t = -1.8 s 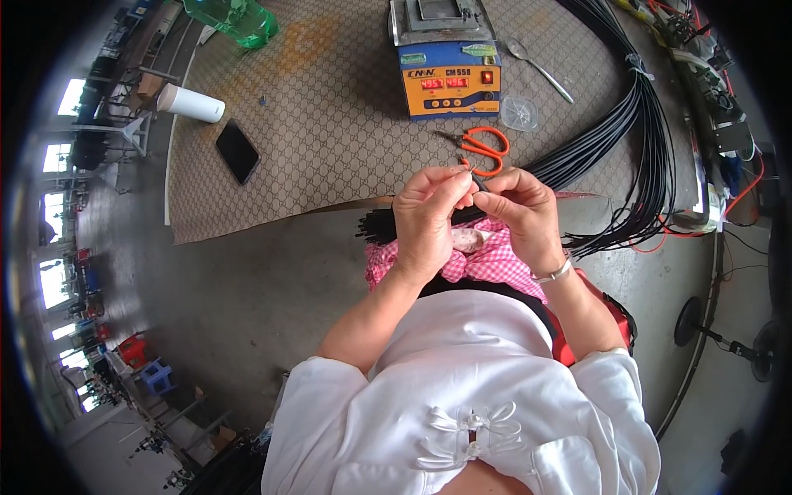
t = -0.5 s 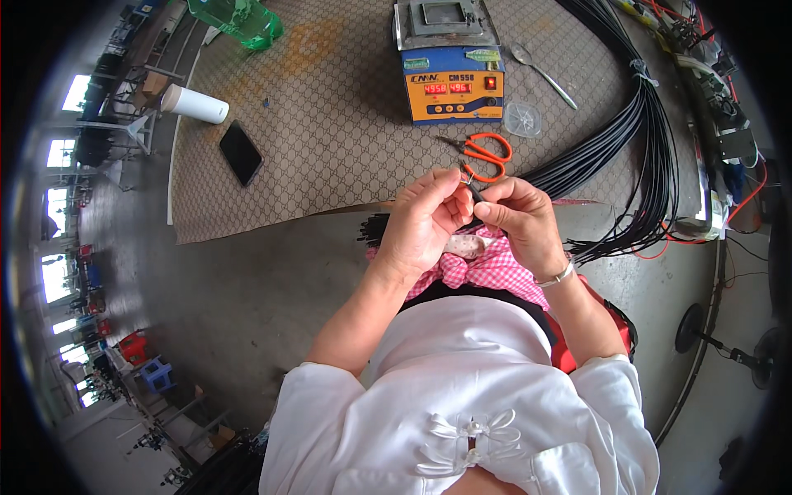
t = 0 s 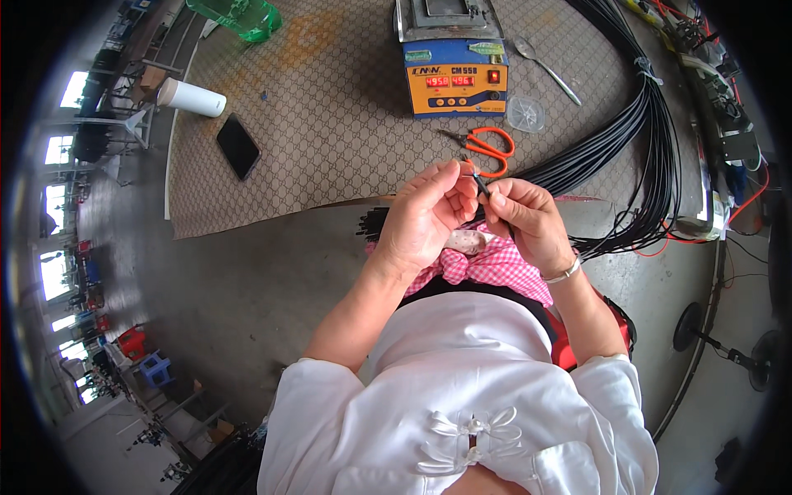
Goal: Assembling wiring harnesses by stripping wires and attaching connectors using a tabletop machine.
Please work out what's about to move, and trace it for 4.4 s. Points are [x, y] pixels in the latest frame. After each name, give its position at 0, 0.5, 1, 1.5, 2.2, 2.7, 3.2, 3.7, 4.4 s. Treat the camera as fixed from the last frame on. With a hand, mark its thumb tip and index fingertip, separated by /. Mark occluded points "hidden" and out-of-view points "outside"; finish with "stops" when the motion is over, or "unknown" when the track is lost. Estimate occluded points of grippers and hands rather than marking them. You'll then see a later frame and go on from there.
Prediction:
black cable with stripped end: [484, 189] [483, 189] [484, 189] [484, 188] [548, 117] [545, 115] [550, 113] [550, 109] [593, 138]
left hand: [445, 162]/[466, 171] [446, 164]/[465, 173] [450, 165]/[469, 177] [444, 156]/[467, 173] [437, 187]/[448, 194] [439, 195]/[448, 199] stops
right hand: [498, 191]/[488, 199] [499, 190]/[486, 200] [500, 190]/[486, 200] [500, 190]/[492, 201] [559, 122]/[561, 118] [555, 116]/[555, 112] [560, 114]/[560, 114] [561, 110]/[561, 112] outside

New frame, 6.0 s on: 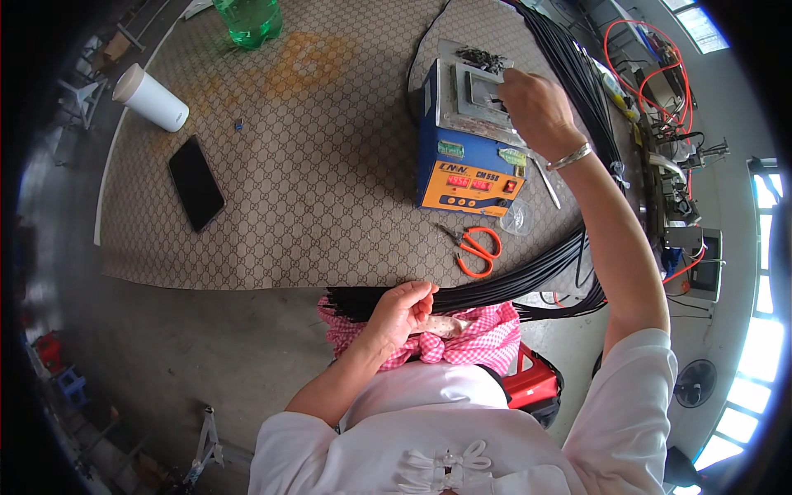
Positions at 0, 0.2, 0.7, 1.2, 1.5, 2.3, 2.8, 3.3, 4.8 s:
black cable with stripped end: [580, 257] [581, 256] [591, 253] [588, 254] [587, 253] [587, 223] [555, 194] [546, 220] [498, 285]
left hand: [426, 284]/[435, 292] [425, 285]/[435, 291] [426, 284]/[435, 291] [425, 285]/[435, 291] [426, 285]/[436, 291] [424, 286]/[434, 292] [426, 288]/[435, 295] [428, 292]/[436, 297] [465, 250]/[469, 233]
right hand: [514, 98]/[510, 99] [514, 99]/[510, 99] [522, 91]/[523, 94] [511, 93]/[515, 94] [509, 93]/[512, 94] [521, 99]/[519, 100] [524, 107]/[515, 103] [544, 131]/[533, 129] [490, 248]/[492, 236]

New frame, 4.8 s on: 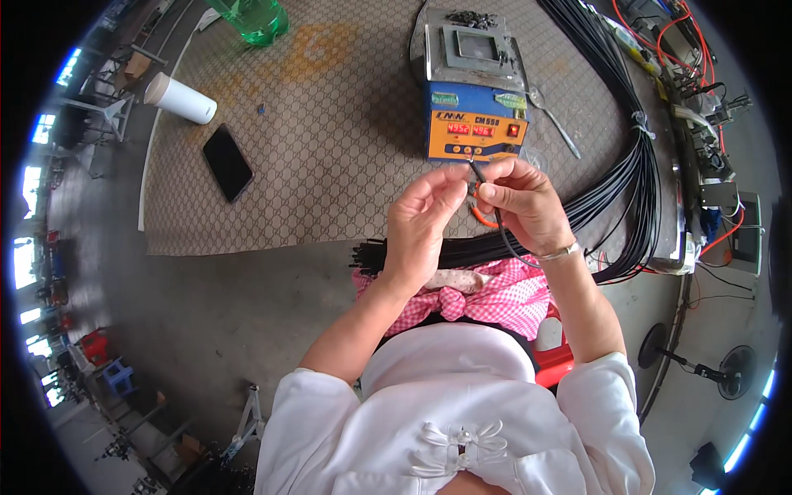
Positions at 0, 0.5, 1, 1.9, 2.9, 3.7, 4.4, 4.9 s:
black cable with stripped end: [500, 223] [474, 201] [473, 208] hidden hidden hidden hidden hidden
black cable with stripped end: hidden hidden hidden [633, 298] [560, 265] [489, 267] [484, 250] [482, 248]
left hand: [459, 186]/[464, 172] [460, 191]/[467, 176] [462, 194]/[462, 182] [487, 283]/[491, 266] [442, 313]/[441, 308] [446, 280]/[440, 273] [467, 256]/[471, 242] [466, 230]/[474, 233]
right hand: [488, 186]/[490, 174] [479, 210]/[480, 200] [476, 217]/[476, 205] [584, 304]/[586, 299] [649, 217]/[644, 226] [519, 272]/[517, 265] [494, 261]/[494, 259] [491, 259]/[496, 249]

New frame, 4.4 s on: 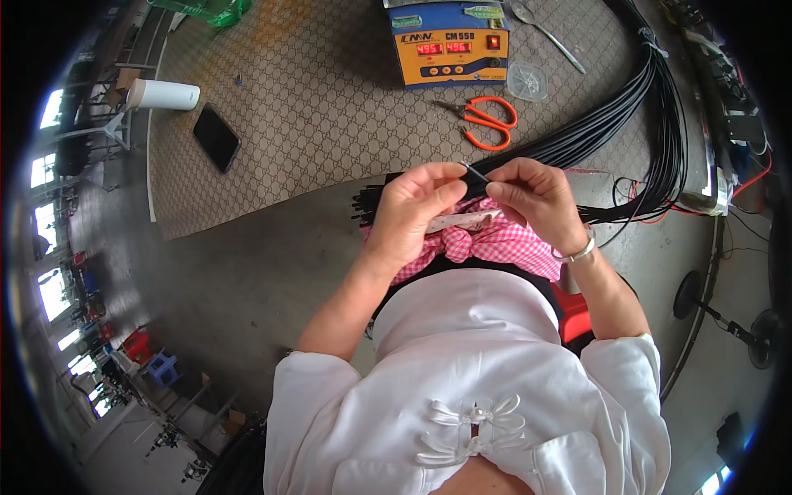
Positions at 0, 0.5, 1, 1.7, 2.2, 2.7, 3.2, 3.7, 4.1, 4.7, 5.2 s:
black cable with stripped end: [479, 176] [475, 173] [480, 168] [483, 169] [484, 168] [481, 164] [478, 168] [477, 169] [489, 167] [487, 166] [514, 139]
left hand: [458, 184]/[463, 168] [453, 155]/[463, 157] [454, 160]/[466, 155] [463, 160]/[470, 157] [463, 162]/[465, 154] [461, 156]/[465, 150] [443, 143]/[456, 155] [442, 145]/[457, 153] [443, 141]/[468, 151] stops
right hand: [492, 188]/[493, 186] [488, 186]/[492, 174] [498, 173]/[492, 179] [500, 175]/[490, 179] [493, 179]/[496, 171] [490, 170]/[488, 171] [487, 179]/[487, 173] [487, 179]/[486, 173] [502, 166]/[490, 170] [503, 167]/[491, 176] [528, 138]/[518, 136]

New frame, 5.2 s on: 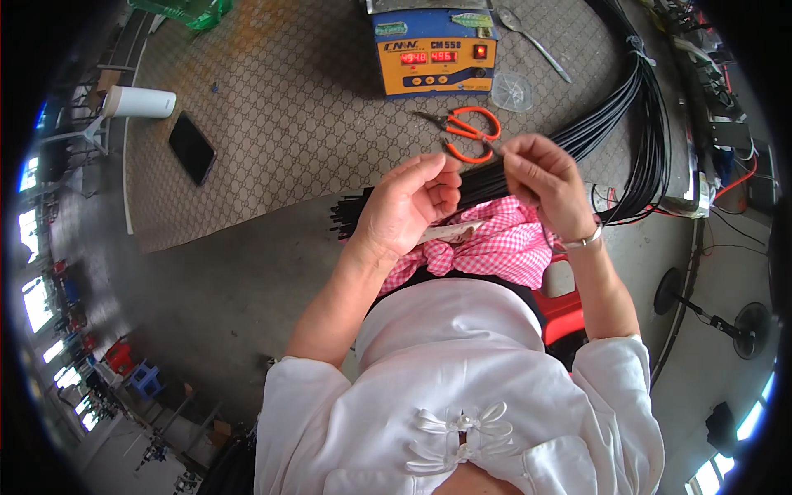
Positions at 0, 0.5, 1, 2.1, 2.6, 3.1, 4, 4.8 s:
black cable with stripped end: [500, 153] [531, 99] [539, 92] [599, 132] [598, 123] [601, 122] [604, 119] [608, 121]
left hand: [432, 157]/[450, 164] [429, 174]/[437, 176] [430, 176]/[438, 178] [424, 172]/[431, 176] [426, 172]/[431, 178] unknown
right hand: [515, 153]/[505, 150] [542, 99]/[544, 95] [549, 91]/[549, 92] outside outside outside outside outside

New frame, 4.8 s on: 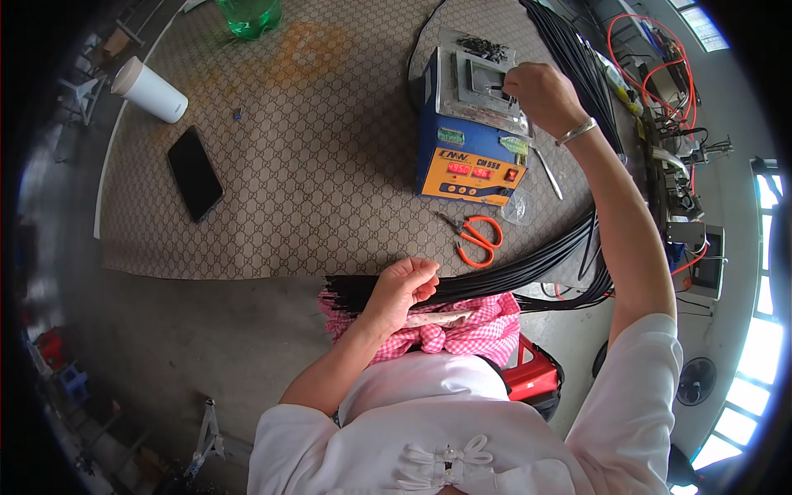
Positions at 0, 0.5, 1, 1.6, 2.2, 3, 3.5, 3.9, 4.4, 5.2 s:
black cable with stripped end: [589, 241] [595, 236] [595, 223] [569, 220] [530, 241] [524, 244] [541, 227] [563, 217] [562, 214] [570, 217]
left hand: [432, 265]/[434, 270] [432, 265]/[434, 270] [431, 266]/[433, 271] [433, 258]/[438, 262] [447, 152]/[478, 165] [444, 148]/[465, 166] [439, 153]/[453, 170] [436, 192]/[445, 205] [433, 195]/[440, 209] unknown
right hand: [515, 83]/[513, 84] [516, 78]/[518, 81] [515, 82]/[514, 84] [519, 104]/[508, 115] [506, 147]/[493, 159] [496, 161]/[482, 164] [503, 141]/[496, 135] [519, 96]/[517, 93] [514, 96]/[513, 92] [518, 89]/[511, 87]

